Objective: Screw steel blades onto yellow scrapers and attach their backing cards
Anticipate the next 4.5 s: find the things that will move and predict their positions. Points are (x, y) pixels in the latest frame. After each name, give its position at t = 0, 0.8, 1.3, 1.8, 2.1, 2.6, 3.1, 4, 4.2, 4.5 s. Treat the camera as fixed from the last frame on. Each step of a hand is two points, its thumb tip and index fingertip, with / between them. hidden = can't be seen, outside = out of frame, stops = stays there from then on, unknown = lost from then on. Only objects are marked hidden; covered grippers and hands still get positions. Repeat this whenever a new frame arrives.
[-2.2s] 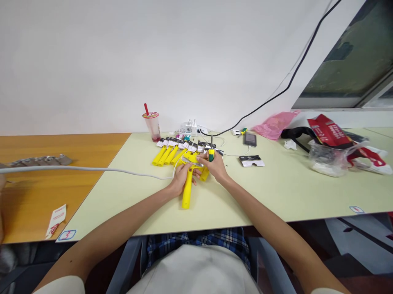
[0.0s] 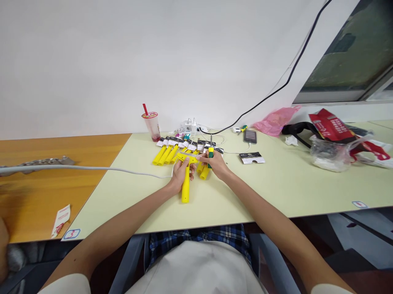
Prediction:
yellow scraper: (187, 177) (187, 180) (187, 182) (186, 182) (186, 180) (185, 180) (185, 176) (190, 154) stops
green and yellow screwdriver: (211, 151) (210, 151) (212, 151) (211, 151) (211, 151) (211, 151) (213, 150) (222, 147) stops
left hand: (193, 156)/(190, 161) (193, 156)/(192, 162) (193, 157)/(192, 163) (193, 158)/(192, 163) (192, 158)/(194, 161) (190, 159)/(190, 163) (191, 155)/(191, 156) (196, 165)/(200, 151) (194, 164)/(201, 154) (190, 158)/(196, 152)
right hand: (195, 157)/(208, 158) (196, 156)/(207, 157) (197, 157)/(208, 156) (198, 155)/(208, 156) (198, 156)/(208, 156) (198, 159)/(208, 156) (196, 158)/(209, 155) (203, 147)/(216, 151) (202, 148)/(216, 151) (201, 150)/(214, 152)

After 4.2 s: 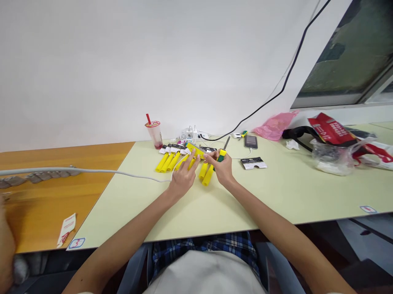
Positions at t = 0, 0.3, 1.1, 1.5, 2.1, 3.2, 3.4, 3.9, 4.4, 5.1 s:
yellow scraper: (192, 160) (189, 159) (186, 169) (186, 170) (187, 173) (195, 181) (197, 181) (205, 180) stops
green and yellow screwdriver: (223, 153) (222, 153) (222, 151) (222, 151) (228, 147) (223, 144) (217, 141) (219, 144) (237, 145) (239, 149)
steel blade: hidden hidden (198, 149) (197, 149) (195, 152) (205, 162) (209, 163) hidden hidden hidden
yellow scraper with backing card: (210, 171) (210, 171) (210, 171) (210, 171) (210, 171) (209, 164) (209, 165) (212, 165) (222, 173) (222, 173)
left hand: (196, 171)/(203, 161) (192, 165)/(198, 159) (189, 166)/(188, 154) (192, 167)/(190, 157) (194, 167)/(187, 160) (202, 177)/(197, 168) (205, 178)/(201, 170) (213, 173)/(208, 168) (210, 173)/(204, 167) (209, 173)/(203, 167)
right hand: (203, 155)/(217, 158) (202, 157)/(216, 158) (213, 148)/(216, 156) (206, 154)/(217, 156) (219, 144)/(222, 151) (211, 154)/(221, 148) (205, 152)/(215, 147) (207, 149)/(217, 150) (235, 146)/(239, 146) (238, 142)/(241, 139)

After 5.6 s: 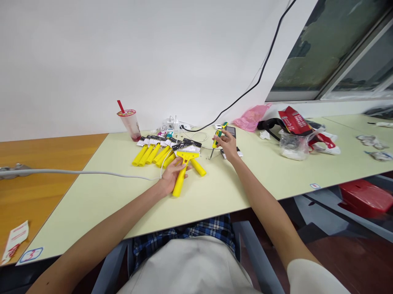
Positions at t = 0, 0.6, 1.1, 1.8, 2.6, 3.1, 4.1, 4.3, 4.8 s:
green and yellow screwdriver: (217, 140) (217, 139) (217, 138) (204, 144) (203, 145) (203, 144) (213, 142) stops
left hand: (188, 165)/(182, 160) (189, 166)/(185, 159) (191, 168)/(189, 162) stops
right hand: (214, 135)/(218, 131) (215, 134)/(220, 131) (220, 129)/(223, 130) (207, 137)/(212, 137) (206, 137)/(212, 137) (206, 138)/(212, 136) (210, 135)/(215, 131) (209, 136)/(215, 132) (213, 133)/(218, 130)

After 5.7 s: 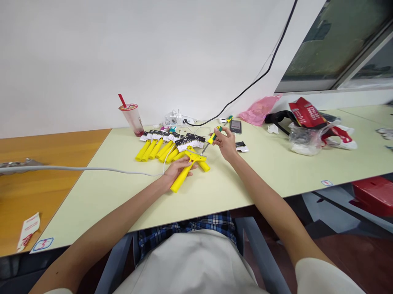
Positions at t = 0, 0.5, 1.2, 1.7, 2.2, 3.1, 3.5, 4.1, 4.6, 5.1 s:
yellow scraper: (186, 171) (186, 170) (186, 170) (186, 170) (186, 170) (185, 169) (184, 169) (185, 171) (191, 164) (192, 161)
green and yellow screwdriver: (212, 138) (211, 138) (212, 139) (213, 138) (213, 138) (206, 136) (202, 143) (202, 148) stops
left hand: (193, 163)/(190, 159) (193, 163)/(191, 157) (193, 163)/(190, 158) (193, 163)/(190, 157) (193, 163)/(189, 158) (193, 162)/(191, 156) (192, 164)/(193, 157) (193, 166)/(195, 157) (196, 171)/(199, 157) (192, 173)/(202, 166)
right hand: (214, 128)/(217, 130) (212, 130)/(216, 131) (212, 130)/(216, 131) (214, 129)/(218, 130) (214, 129)/(218, 130) (209, 137)/(207, 134) (199, 145)/(207, 150) (198, 159)/(208, 156) (199, 156)/(209, 154) (197, 155)/(210, 154)

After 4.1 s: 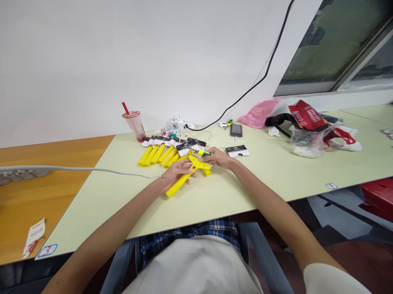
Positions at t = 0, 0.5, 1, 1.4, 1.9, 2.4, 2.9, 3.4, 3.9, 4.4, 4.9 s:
yellow scraper: (186, 176) (192, 169) (193, 166) (190, 165) (184, 170) (186, 172) stops
green and yellow screwdriver: (203, 153) (202, 151) (202, 150) (204, 149) (209, 142) (218, 133) (221, 134) (221, 138) (217, 140) stops
left hand: (194, 171)/(196, 162) (197, 175)/(200, 162) (193, 178)/(204, 171) (196, 173)/(200, 160) (189, 163)/(185, 153) (189, 166)/(188, 156) stops
right hand: (200, 163)/(209, 160) (200, 160)/(210, 159) (198, 160)/(211, 158) (201, 151)/(211, 157) (208, 137)/(205, 146) (214, 135)/(219, 135) (220, 131)/(225, 134) (223, 130)/(227, 132) (217, 133)/(220, 129) stops

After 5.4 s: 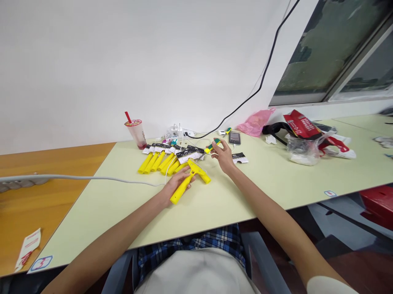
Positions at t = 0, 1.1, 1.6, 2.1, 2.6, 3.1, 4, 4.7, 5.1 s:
yellow scraper: (187, 180) (187, 182) (187, 182) (187, 183) (187, 185) (187, 186) stops
green and yellow screwdriver: (209, 148) (207, 150) (206, 150) (207, 149) (205, 151) (205, 152) (204, 153) (209, 147) (217, 145)
left hand: (190, 174)/(190, 165) (192, 176)/(193, 166) (192, 176)/(192, 165) (192, 176)/(193, 164) (195, 172)/(192, 170) stops
right hand: (212, 142)/(214, 139) (210, 144)/(211, 141) (210, 144)/(212, 139) (210, 144)/(212, 140) (208, 145)/(210, 141) (208, 145)/(209, 141) (207, 146)/(209, 142) (212, 142)/(215, 139) (217, 141)/(222, 136)

